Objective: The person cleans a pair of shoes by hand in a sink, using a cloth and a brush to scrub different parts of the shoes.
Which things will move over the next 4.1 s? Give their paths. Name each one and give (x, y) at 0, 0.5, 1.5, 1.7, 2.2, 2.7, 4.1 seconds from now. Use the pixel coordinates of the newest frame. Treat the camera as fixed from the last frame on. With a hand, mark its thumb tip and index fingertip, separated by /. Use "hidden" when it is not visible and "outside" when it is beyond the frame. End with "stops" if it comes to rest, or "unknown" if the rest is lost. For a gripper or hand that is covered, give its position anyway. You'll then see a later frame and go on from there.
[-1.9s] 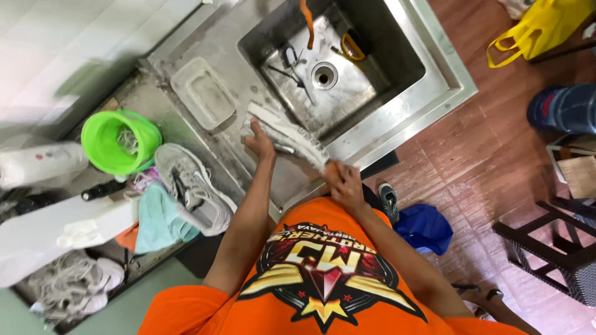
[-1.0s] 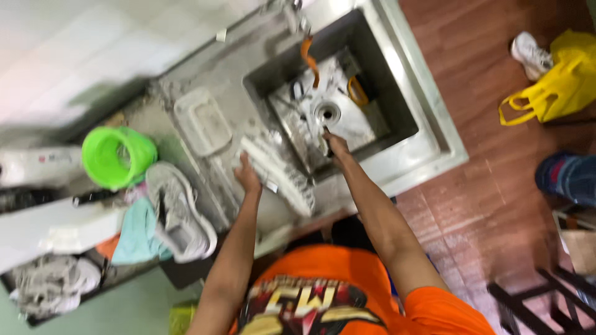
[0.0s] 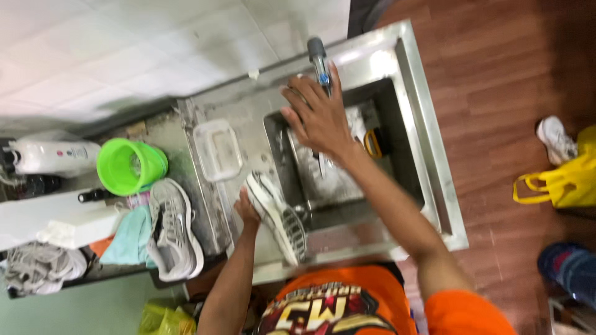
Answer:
grey and white sneaker: (277, 216) (272, 224) (267, 226) (265, 220) (267, 220) (267, 217) (273, 215)
left hand: (239, 186)/(239, 196) (239, 197)/(247, 211) (231, 202)/(235, 216) (234, 198)/(240, 208) (234, 197)/(243, 201) (233, 197)/(242, 195) (238, 195)/(248, 190)
right hand: (285, 107)/(280, 90) (366, 131)/(363, 129) (331, 151)/(332, 157) (342, 140)/(344, 140) (335, 118)/(339, 118) (334, 120)/(339, 120) (342, 124)/(347, 126)

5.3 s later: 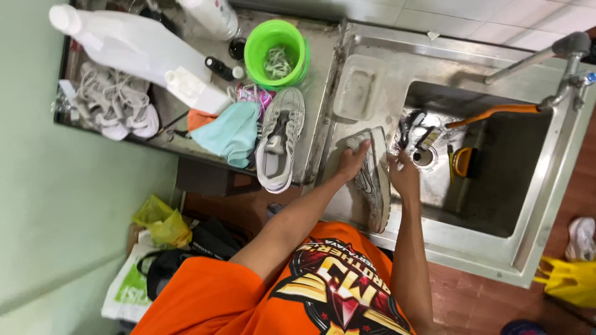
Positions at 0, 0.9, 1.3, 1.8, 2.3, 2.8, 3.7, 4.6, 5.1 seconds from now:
grey and white sneaker: (372, 177) (356, 172) (342, 176) (327, 184) (344, 178) (341, 176) (350, 173) (363, 178) (371, 177)
yellow toothbrush: (451, 163) (451, 163) (451, 163) (442, 146) (442, 137) (565, 121) (557, 102) (380, 93) (411, 100)
chrome tap lever: (579, 95) (579, 95) (579, 95) (579, 95) (579, 95) (579, 95) (553, 67) (553, 60) (553, 60)
left hand: (372, 142)/(363, 158) (345, 132)/(342, 141) (325, 138)/(328, 138) (304, 153)/(301, 149) (320, 143)/(324, 151) (317, 141)/(320, 143) (329, 137)/(333, 148) (353, 140)/(342, 153) (380, 141)/(348, 147)
right hand: (391, 157)/(396, 151) (401, 186)/(402, 179) (423, 161)/(422, 164) (430, 150)/(427, 154) (427, 147)/(429, 147) (515, 132)/(544, 114) (506, 96)/(555, 57) (358, 90)/(354, 89) (388, 107)/(388, 95)

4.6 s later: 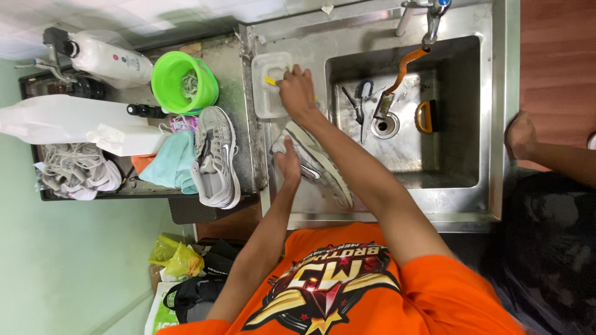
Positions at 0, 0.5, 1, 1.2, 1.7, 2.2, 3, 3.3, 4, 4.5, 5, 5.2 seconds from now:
yellow toothbrush: (285, 87) (309, 86) (348, 190) (335, 171) (324, 170) (329, 186) (323, 177) (316, 153) (313, 164) (322, 144) (321, 150) (321, 157)
left hand: (289, 135)/(291, 149) (312, 129)/(294, 141) (316, 132)/(311, 136) (319, 134)/(308, 133) (320, 131)/(309, 133) (318, 133)/(317, 139) (321, 134)/(314, 130) (320, 134)/(316, 139) (312, 125)/(311, 135) (315, 130)/(314, 129) stops
right hand: (281, 86)/(278, 86) (312, 94)/(306, 83) (351, 200)/(350, 191) (340, 177)/(337, 169) (332, 176)/(331, 169) (338, 193)/(339, 188) (328, 181)/(330, 176) (323, 155)/(321, 152) (322, 163)/(322, 160) (326, 147)/(326, 141) (328, 150)/(326, 148) (329, 158)/(328, 157)

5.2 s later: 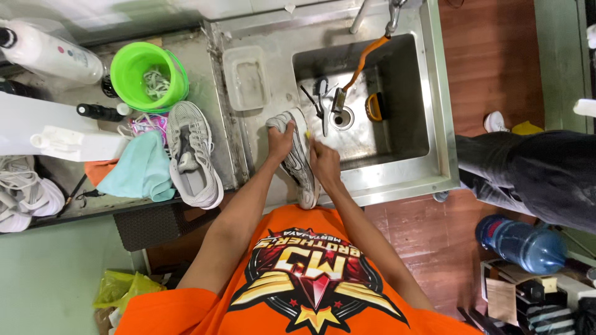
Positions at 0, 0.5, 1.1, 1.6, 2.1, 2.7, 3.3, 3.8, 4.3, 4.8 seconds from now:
yellow toothbrush: (311, 140) (312, 120) (310, 129) (310, 135) (311, 130) (302, 109) (312, 119) (313, 119) (302, 109) (305, 112)
left hand: (294, 124)/(288, 126) (296, 109)/(294, 127) (297, 115)/(294, 134) (296, 115)/(294, 134) (296, 114)/(293, 134) (296, 115)/(294, 133) (294, 118)/(294, 135) stops
right hand: (312, 144)/(309, 145) (310, 123)/(309, 125) (309, 132)/(308, 138) (310, 138)/(307, 140) (308, 134)/(306, 130) (303, 108)/(301, 109) (312, 126)/(311, 122) (315, 123)/(312, 122) (301, 110)/(300, 111) (305, 120)/(301, 113)

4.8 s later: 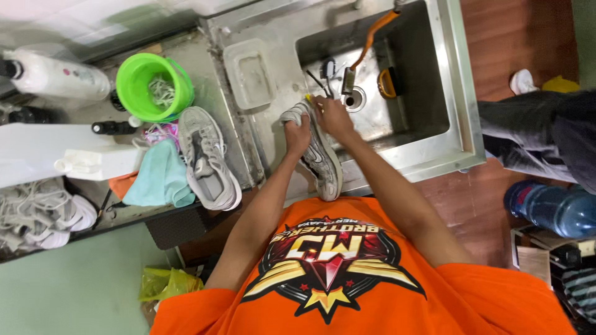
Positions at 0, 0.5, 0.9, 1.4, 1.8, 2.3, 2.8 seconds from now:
yellow toothbrush: (313, 101) (324, 135) (327, 146) (334, 158) (342, 161) (343, 152) (345, 152)
right hand: (314, 110)/(309, 103) (323, 140)/(319, 133) (329, 156)/(326, 145) (336, 164)/(334, 160) (346, 166)/(342, 161) (344, 159)/(341, 152) (348, 157)/(344, 150)

